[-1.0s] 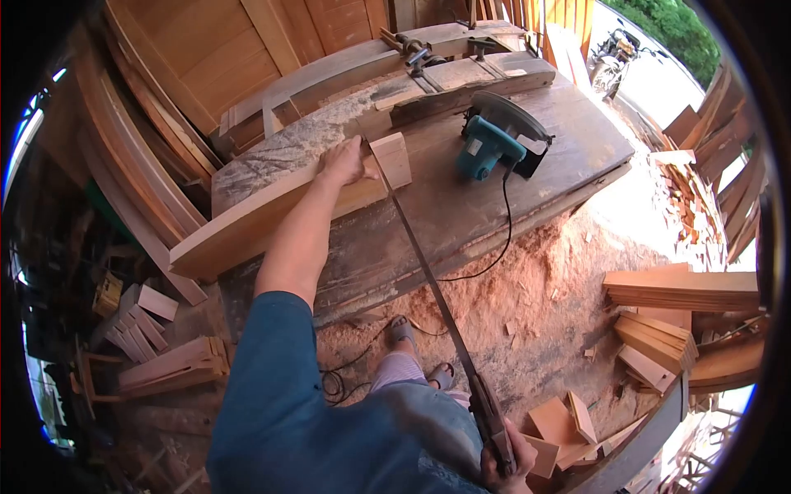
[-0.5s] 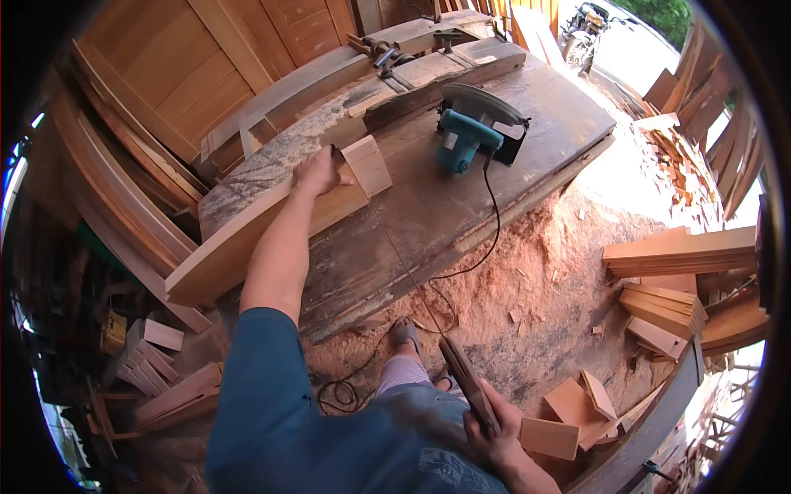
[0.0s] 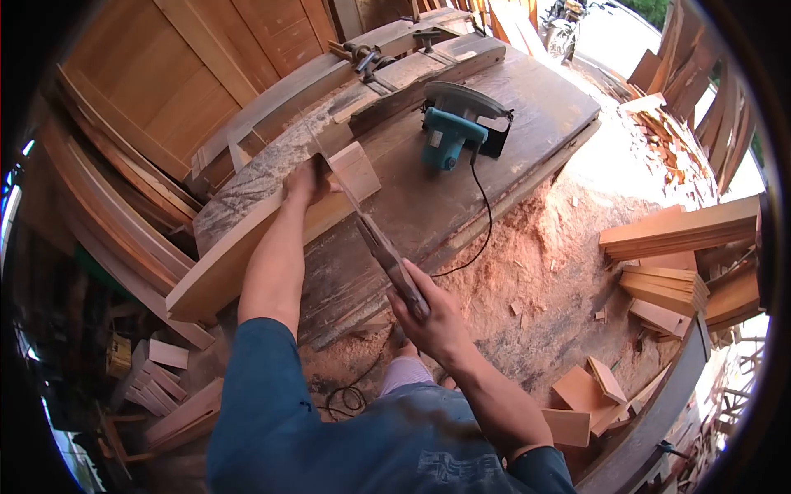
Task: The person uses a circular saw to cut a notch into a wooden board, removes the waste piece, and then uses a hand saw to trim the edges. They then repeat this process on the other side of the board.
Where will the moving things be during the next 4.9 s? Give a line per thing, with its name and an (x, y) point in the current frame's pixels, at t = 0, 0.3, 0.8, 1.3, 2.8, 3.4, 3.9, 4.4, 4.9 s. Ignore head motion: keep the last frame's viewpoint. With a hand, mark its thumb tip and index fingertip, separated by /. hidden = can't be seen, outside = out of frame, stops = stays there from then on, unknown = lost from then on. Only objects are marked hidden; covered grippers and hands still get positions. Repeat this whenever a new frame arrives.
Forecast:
hand saw with wooden handle: (358, 212) (420, 307) (343, 181) (426, 310) (318, 174) (389, 295) (394, 270) (336, 167) (359, 210)
long light wooden board: (262, 235) (272, 225) (274, 224) (273, 226) (265, 238) (268, 224) (280, 211) stops
left hand: (340, 187)/(318, 162) (341, 186)/(323, 157) (332, 175)/(324, 153) (340, 194)/(322, 169) (336, 191)/(328, 180) (335, 183)/(324, 168) (340, 181)/(323, 161) (326, 175)/(320, 162) (331, 170)/(324, 157)
right hand: (392, 299)/(406, 260) (478, 435)/(499, 397) (370, 256)/(381, 225) (480, 439)/(501, 399) (327, 239)/(345, 206) (423, 411)/(442, 373) (427, 394)/(447, 351) (360, 233)/(369, 201) (386, 311)/(401, 265)

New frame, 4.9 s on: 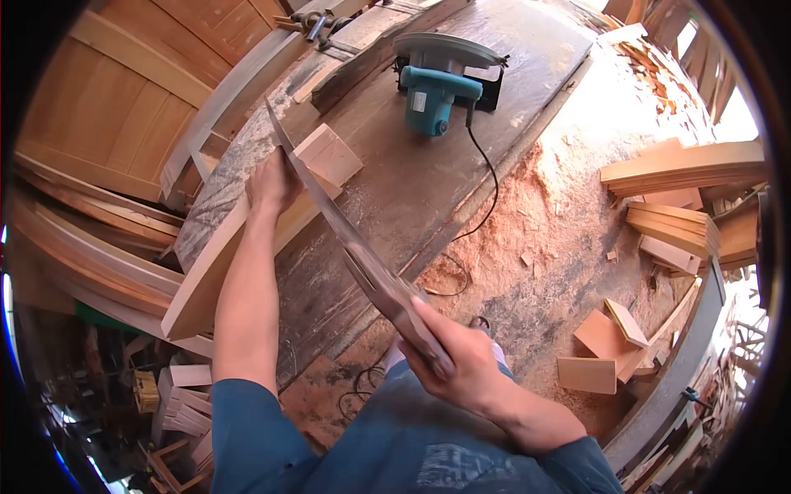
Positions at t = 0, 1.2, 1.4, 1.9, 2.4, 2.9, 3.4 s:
hand saw with wooden handle: (344, 232) (332, 201) (321, 184) (315, 169) (311, 165) (401, 207) (419, 247)
long light wooden board: (252, 232) (255, 231) (257, 226) (259, 223) (257, 226) (257, 300) (261, 314)
left hand: (300, 168)/(288, 153) (304, 181)/(283, 162) (302, 176)/(286, 162) (302, 177)/(285, 165) (302, 177)/(287, 167) (323, 297)/(317, 261) (336, 343)/(331, 315)
right hand: (405, 349)/(413, 298) (393, 312)/(398, 256) (383, 311)/(389, 247) (364, 282)/(369, 222) (357, 275)/(363, 224) (478, 306)/(482, 274) (512, 350)/(516, 324)

